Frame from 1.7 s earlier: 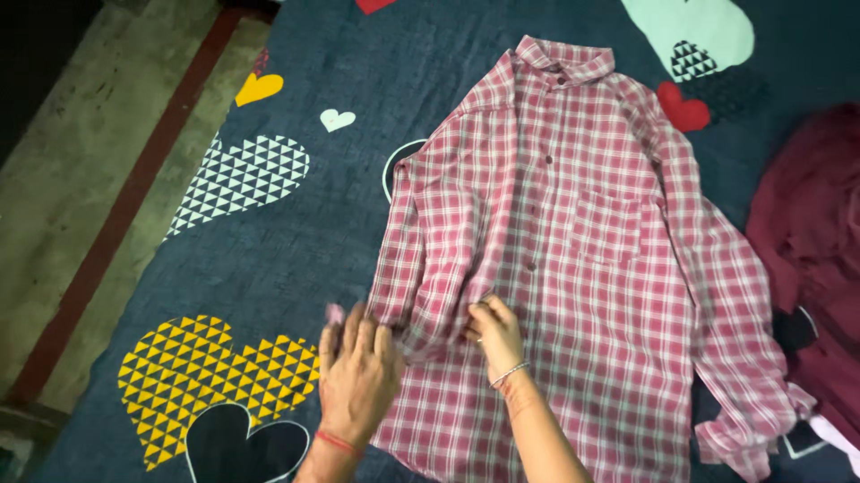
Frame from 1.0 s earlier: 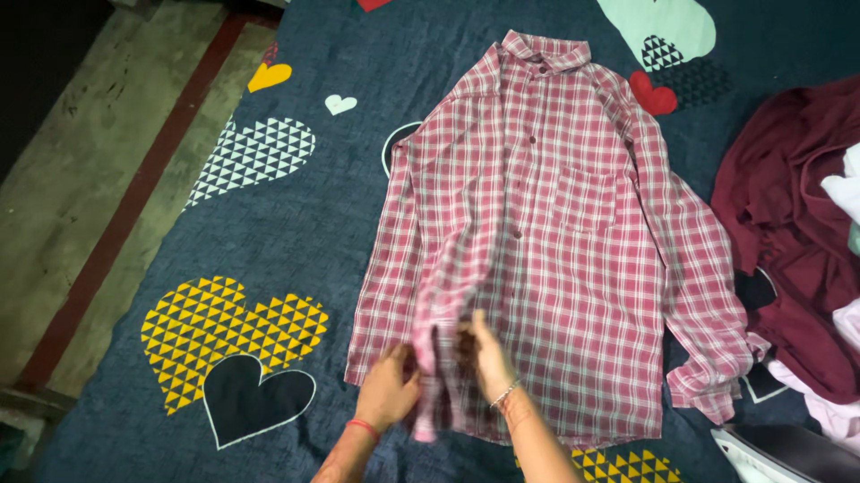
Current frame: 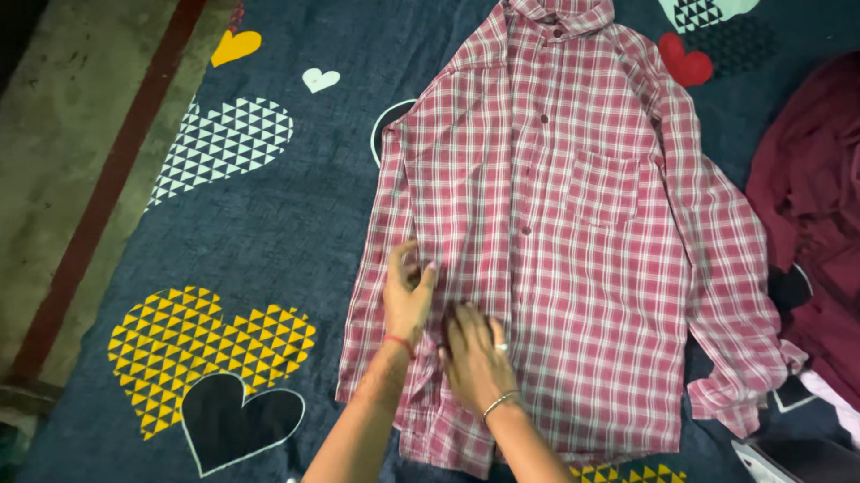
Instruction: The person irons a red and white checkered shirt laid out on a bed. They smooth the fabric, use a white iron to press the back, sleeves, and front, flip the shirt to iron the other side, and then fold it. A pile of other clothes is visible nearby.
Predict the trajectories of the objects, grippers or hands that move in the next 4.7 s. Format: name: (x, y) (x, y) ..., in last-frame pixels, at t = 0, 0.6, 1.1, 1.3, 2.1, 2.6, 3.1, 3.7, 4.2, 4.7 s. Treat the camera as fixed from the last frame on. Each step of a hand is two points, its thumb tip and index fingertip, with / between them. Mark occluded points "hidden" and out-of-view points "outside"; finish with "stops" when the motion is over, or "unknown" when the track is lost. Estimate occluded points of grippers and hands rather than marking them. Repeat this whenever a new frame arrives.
red and white checkered shirt: (537, 241) (521, 220) (517, 207) (519, 209) (538, 192) (507, 192) (506, 170) (512, 176) (516, 210) (518, 244)
left hand: (431, 270)/(414, 248) (388, 133)/(393, 94) (456, 219)/(465, 188) (466, 229)/(467, 194) (479, 223)/(481, 181) (545, 151)/(540, 112) (541, 151)/(536, 111) (545, 154)/(534, 114) (539, 180)/(538, 153) (570, 319)/(574, 295)
right hand: (442, 350)/(453, 316) (395, 345)/(395, 296) (403, 342)/(418, 303) (403, 338)/(418, 309) (588, 204)/(592, 192) (639, 111)/(657, 98) (656, 76)/(657, 61) (600, 115)/(614, 96) (658, 282)/(683, 271) (689, 325)/(750, 306)

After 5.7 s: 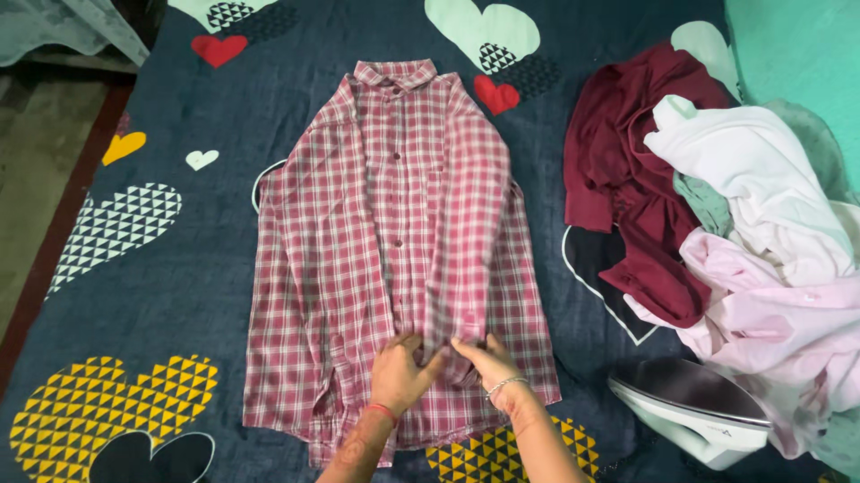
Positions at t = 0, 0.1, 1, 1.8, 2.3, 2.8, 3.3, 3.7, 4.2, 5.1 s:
red and white checkered shirt: (399, 262) (398, 266) (384, 213) (370, 192) (365, 188) (374, 205) stops
left hand: (443, 348)/(421, 342) (431, 355)/(423, 363) (409, 291)/(412, 269) (412, 242)/(401, 203) (433, 148)/(445, 116) (467, 137)/(463, 106) (393, 280)/(388, 249) (399, 330)/(401, 287) (412, 319)/(406, 267) (448, 335)/(432, 279)
right hand: (451, 340)/(456, 332) (463, 341)/(454, 342) (441, 275)/(447, 292) (484, 144)/(490, 156) (403, 202)/(427, 179) (395, 230)/(430, 200) (402, 232)/(435, 198) (405, 291)/(437, 252) (420, 316)/(451, 278) (602, 351)/(619, 339)

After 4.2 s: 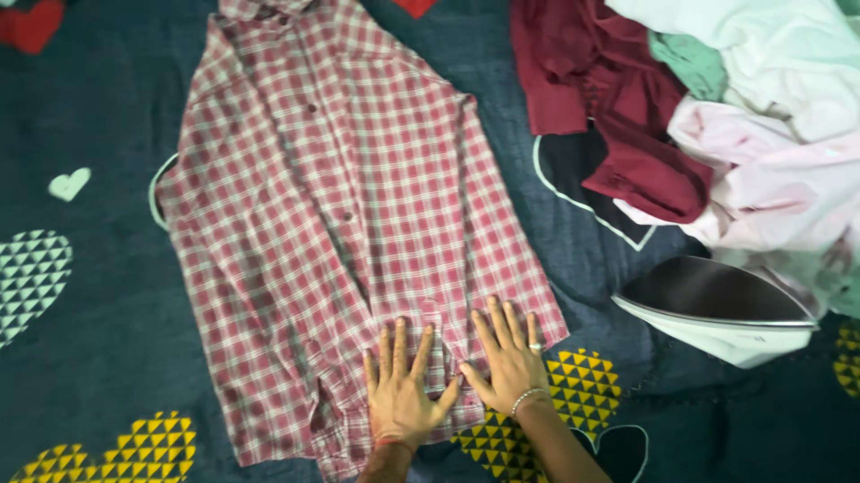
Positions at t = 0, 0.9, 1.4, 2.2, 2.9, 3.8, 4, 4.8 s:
white electric iron: (722, 311) (722, 311) (699, 308) (475, 231) (484, 281) (482, 284) (494, 318) (412, 360)
left hand: (459, 379)/(428, 323) (505, 384)/(464, 330) (528, 353)/(491, 311) (476, 343)/(411, 296) (445, 344)/(408, 298) (467, 416)/(410, 372) (464, 422)/(407, 370) (409, 380)/(398, 363)
right hand: (464, 365)/(480, 310) (686, 353)/(705, 339) (737, 339)/(765, 327) (446, 210)/(474, 196) (442, 267)/(469, 262) (451, 270)/(472, 277) (458, 313)/(481, 311) (417, 360)/(445, 382)

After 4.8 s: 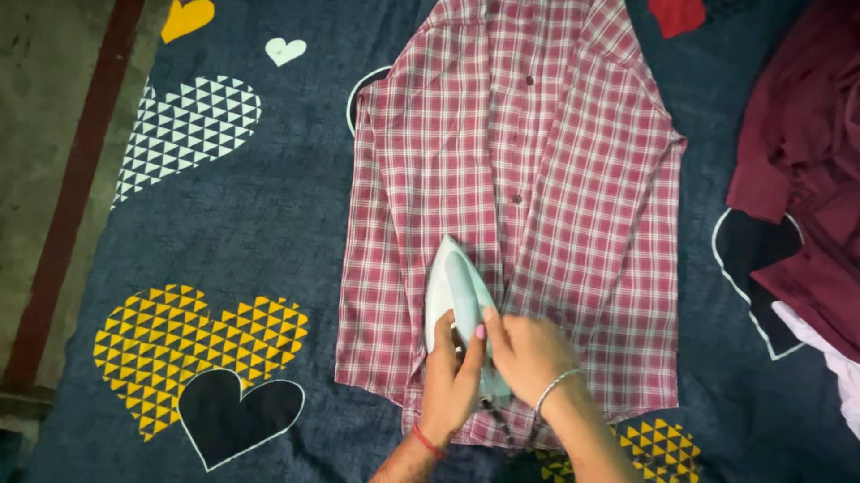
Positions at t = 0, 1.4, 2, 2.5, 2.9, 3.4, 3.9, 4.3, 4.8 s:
white electric iron: (461, 311) (454, 198) (426, 188) (428, 219) (399, 170) (437, 296) (536, 376) outside outside
left hand: (480, 329)/(467, 308) (480, 181)/(474, 195) (447, 177)/(438, 187) (447, 209)/(439, 219) (414, 154)/(403, 166) (448, 283)/(434, 287) (530, 344)/(511, 324) outside/(722, 430) outside
right hand: (487, 314)/(499, 347) (483, 304)/(491, 272) (485, 300)/(491, 275) (490, 307)/(489, 273) (493, 308)/(491, 276) (499, 308)/(502, 264) (579, 387)/(610, 343) outside/(757, 445) outside

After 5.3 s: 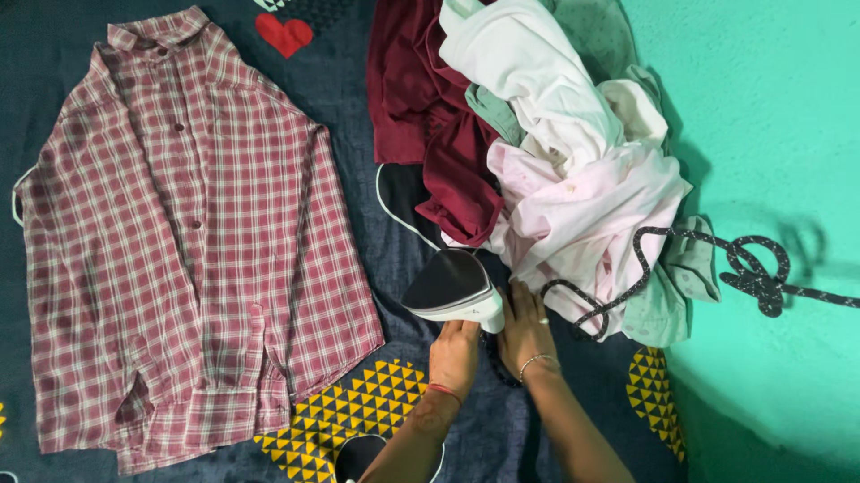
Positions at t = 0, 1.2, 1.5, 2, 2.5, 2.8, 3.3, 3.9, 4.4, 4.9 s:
red and white checkered shirt: (195, 241) (195, 241) (195, 241) (195, 241) (226, 202) (226, 206) (168, 216) outside outside hidden
white electric iron: (454, 291) (525, 260) stops
left hand: (472, 331)/(478, 311) (279, 336)/(242, 293) (152, 332)/(112, 295) (94, 263)/(61, 241) (64, 151)/(67, 129) (77, 163)/(74, 133) outside unknown
right hand: (502, 329)/(504, 289) (426, 316)/(462, 268) (279, 286)/(293, 235) (253, 218)/(248, 179) (226, 114)/(229, 108) (217, 106)/(217, 100) (159, 106)/(150, 48) outside unknown

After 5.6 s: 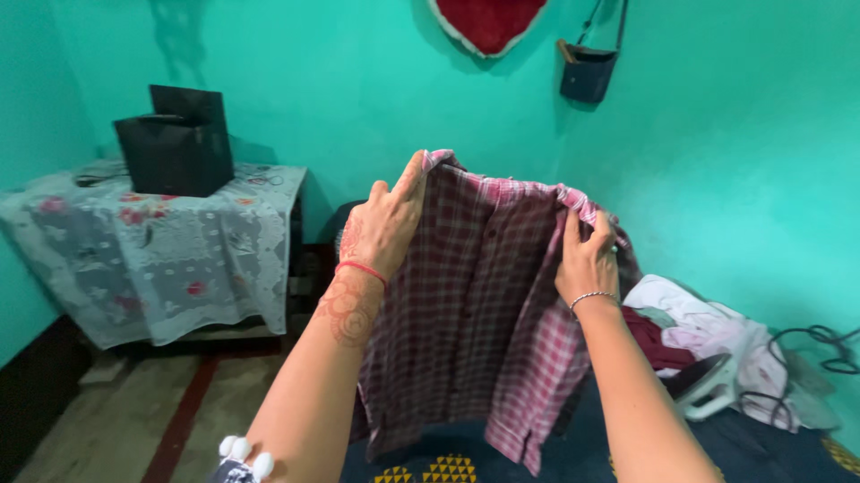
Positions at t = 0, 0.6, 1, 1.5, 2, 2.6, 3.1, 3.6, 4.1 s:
red and white checkered shirt: (481, 309) (433, 297) (408, 283) (420, 257) (421, 237) (431, 221) (435, 231) (431, 245) (426, 257)
left hand: (389, 212)/(419, 162) (370, 200)/(393, 161) (353, 189)/(378, 153) (372, 179)/(392, 151) (384, 179)/(403, 152) (404, 174)/(413, 155) (412, 200)/(419, 189) (399, 217)/(404, 205) (404, 219)/(400, 220)
right hand: (576, 258)/(575, 210) (546, 270)/(551, 224) (511, 261)/(526, 212) (509, 236)/(523, 195) (501, 219)/(509, 183) (485, 203)/(496, 177) (476, 225)/(487, 212) (460, 235)/(467, 222) (458, 224)/(464, 230)

